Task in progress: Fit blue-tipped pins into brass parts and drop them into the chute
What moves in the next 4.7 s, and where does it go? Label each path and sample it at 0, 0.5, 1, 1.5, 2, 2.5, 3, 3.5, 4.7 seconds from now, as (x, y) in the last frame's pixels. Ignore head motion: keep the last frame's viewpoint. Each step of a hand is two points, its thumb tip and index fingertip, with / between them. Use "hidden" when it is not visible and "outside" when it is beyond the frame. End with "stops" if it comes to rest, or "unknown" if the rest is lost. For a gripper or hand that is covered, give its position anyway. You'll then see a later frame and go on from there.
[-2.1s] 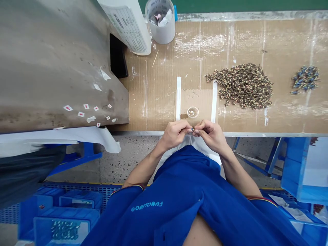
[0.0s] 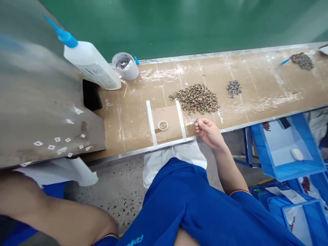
brass part with blue pin: (196, 122) (233, 96) hidden hidden hidden hidden hidden hidden hidden
right hand: (199, 120)/(200, 123) (236, 98)/(239, 98) (222, 114)/(221, 115) (170, 126)/(168, 122) (161, 125)/(159, 128) (162, 123)/(160, 129) (169, 124)/(166, 127) (165, 130)/(163, 133) (169, 122)/(167, 124)

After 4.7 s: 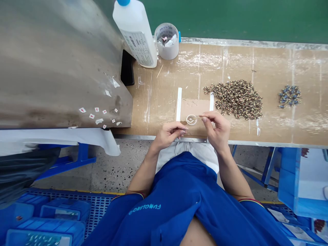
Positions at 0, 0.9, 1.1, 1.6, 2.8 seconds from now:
small brass part: hidden (218, 119) (199, 132) (194, 132) (193, 132)
right hand: (203, 118)/(199, 119) (217, 120)/(219, 122) (199, 132)/(201, 132) (194, 134)/(193, 134) (192, 132)/(193, 134)

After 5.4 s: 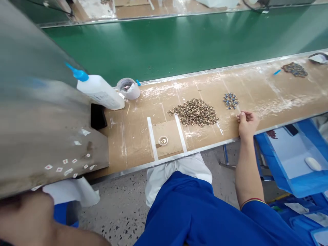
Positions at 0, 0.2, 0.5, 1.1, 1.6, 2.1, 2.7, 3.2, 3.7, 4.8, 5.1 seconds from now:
thin wooden glue stick: (166, 142) (166, 142) (166, 142) (166, 142) (166, 142) (163, 142) (165, 141) (170, 143) (171, 147) stops
small blue-tipped pin: hidden hidden (133, 165) (153, 151) (164, 153) (165, 152) stops
right hand: (241, 112)/(241, 113) (240, 114)/(241, 114) (240, 117)/(241, 115) (225, 120)/(226, 121) (169, 140)/(169, 136) (162, 141)/(162, 144) (162, 139)/(165, 143) (172, 140)/(173, 143) (173, 141)/(174, 142) (172, 144)/(172, 145) (171, 146)/(171, 147)

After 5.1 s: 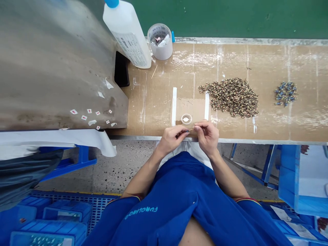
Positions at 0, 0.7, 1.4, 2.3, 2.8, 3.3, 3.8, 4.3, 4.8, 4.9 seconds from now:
thin wooden glue stick: (192, 128) (196, 123) (187, 120) stops
small brass part: hidden hidden hidden hidden (210, 112) (212, 116) (197, 130) (191, 132) (189, 136) (189, 136)
left hand: (188, 132)/(189, 133) (188, 133)/(187, 133) (187, 133)/(185, 133) (187, 135)/(185, 134) (187, 135)/(185, 134) (186, 135)/(185, 134) (187, 134)/(188, 135) (189, 133)/(188, 137) (188, 135)/(186, 140) (187, 135)/(186, 140)
right hand: (195, 127)/(194, 128) (201, 121)/(199, 122) (188, 118)/(187, 121) (218, 112)/(215, 110) (216, 114)/(208, 115) (214, 116)/(213, 117) (195, 131)/(196, 131) (190, 133)/(190, 133) (188, 136)/(191, 139) (188, 136)/(191, 140)

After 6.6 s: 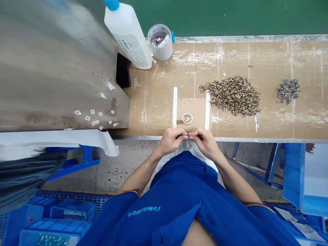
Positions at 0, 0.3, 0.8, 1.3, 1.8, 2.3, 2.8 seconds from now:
right hand: (187, 135)/(191, 140) (191, 132)/(190, 132) (190, 133)/(191, 136) (188, 135)/(193, 140) (186, 137)/(192, 141) (192, 131)/(192, 134) (190, 133)/(190, 137)

